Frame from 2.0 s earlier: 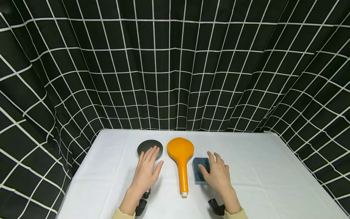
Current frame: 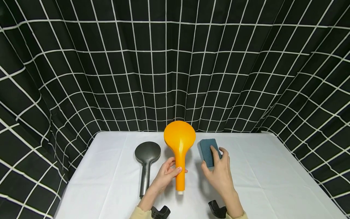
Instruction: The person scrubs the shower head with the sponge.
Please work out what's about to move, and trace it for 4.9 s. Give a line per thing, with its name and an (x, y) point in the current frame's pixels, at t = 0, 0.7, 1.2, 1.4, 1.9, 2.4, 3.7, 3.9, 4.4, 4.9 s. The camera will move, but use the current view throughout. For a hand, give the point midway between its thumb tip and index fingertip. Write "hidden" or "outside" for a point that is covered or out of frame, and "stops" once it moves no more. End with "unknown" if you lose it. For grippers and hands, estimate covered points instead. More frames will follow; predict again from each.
orange shower head: (180, 148) (186, 147) (187, 144) (187, 145) (186, 147) (188, 147) (184, 144) (183, 144) stops
blue sponge: (209, 153) (196, 128) (174, 140) (180, 130) (183, 125) (200, 118) (172, 140) (193, 125) (169, 143) (197, 126)
right hand: (210, 155) (198, 134) (177, 147) (182, 138) (184, 131) (200, 122) (175, 147) (194, 133) (173, 150) (197, 132)

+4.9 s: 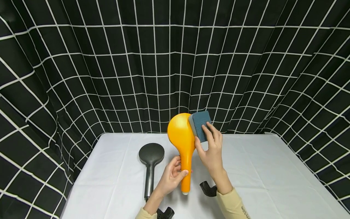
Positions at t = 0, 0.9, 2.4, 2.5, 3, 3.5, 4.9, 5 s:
blue sponge: (201, 127) (188, 134) (196, 129) (189, 135) (208, 118) (189, 144) (211, 125) (208, 131)
left hand: (191, 165) (189, 162) (184, 163) (184, 163) (187, 168) (183, 164) stops
right hand: (201, 133) (191, 141) (199, 138) (194, 145) (213, 123) (197, 151) (216, 129) (214, 134)

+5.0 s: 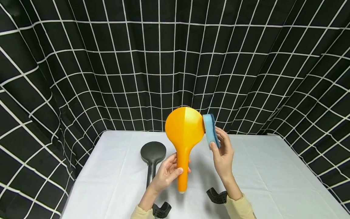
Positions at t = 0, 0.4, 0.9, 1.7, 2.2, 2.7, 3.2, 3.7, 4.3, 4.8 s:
orange shower head: (184, 140) (193, 145) (186, 141) (187, 145) (187, 146) (186, 148) (189, 149) (186, 151) stops
blue sponge: (212, 131) (214, 117) (218, 132) (214, 124) (217, 125) (202, 136) (221, 129) (197, 145) (187, 152) (208, 138)
left hand: (188, 163) (190, 164) (185, 159) (181, 157) (179, 156) (177, 156) (177, 157) stops
right hand: (218, 134) (222, 120) (224, 134) (221, 130) (224, 128) (211, 140) (226, 130) (202, 151) (191, 160) (207, 146)

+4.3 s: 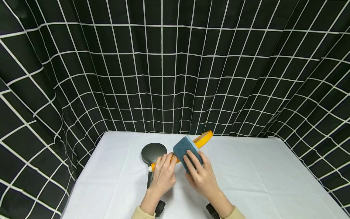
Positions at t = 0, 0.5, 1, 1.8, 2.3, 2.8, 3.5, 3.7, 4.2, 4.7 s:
blue sponge: (188, 153) (209, 139) (200, 142) (197, 141) (204, 128) (189, 137) (192, 138) (202, 130) (196, 140) (201, 138)
left hand: (177, 161) (178, 160) (180, 159) (189, 160) (191, 162) (191, 164) (191, 164) (192, 164) (189, 162) (188, 162)
right hand: (192, 161) (207, 147) (201, 150) (202, 151) (206, 136) (194, 144) (195, 147) (205, 137) (201, 148) (204, 145)

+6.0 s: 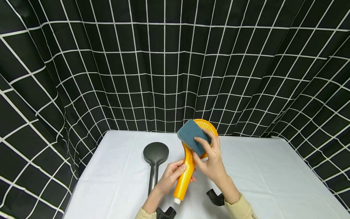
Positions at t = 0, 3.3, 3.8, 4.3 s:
orange shower head: (195, 151) (179, 141) (181, 141) (181, 142)
blue sponge: (194, 137) (171, 186) (184, 157) (185, 159)
left hand: (194, 166) (181, 158) stops
right hand: (200, 144) (180, 195) (188, 168) (190, 171)

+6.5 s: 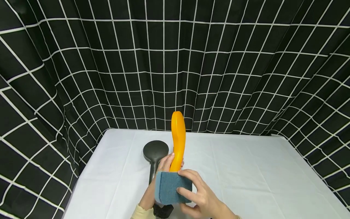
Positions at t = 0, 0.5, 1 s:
blue sponge: (174, 188) (181, 159) (184, 154)
right hand: (182, 192) (187, 169) (188, 165)

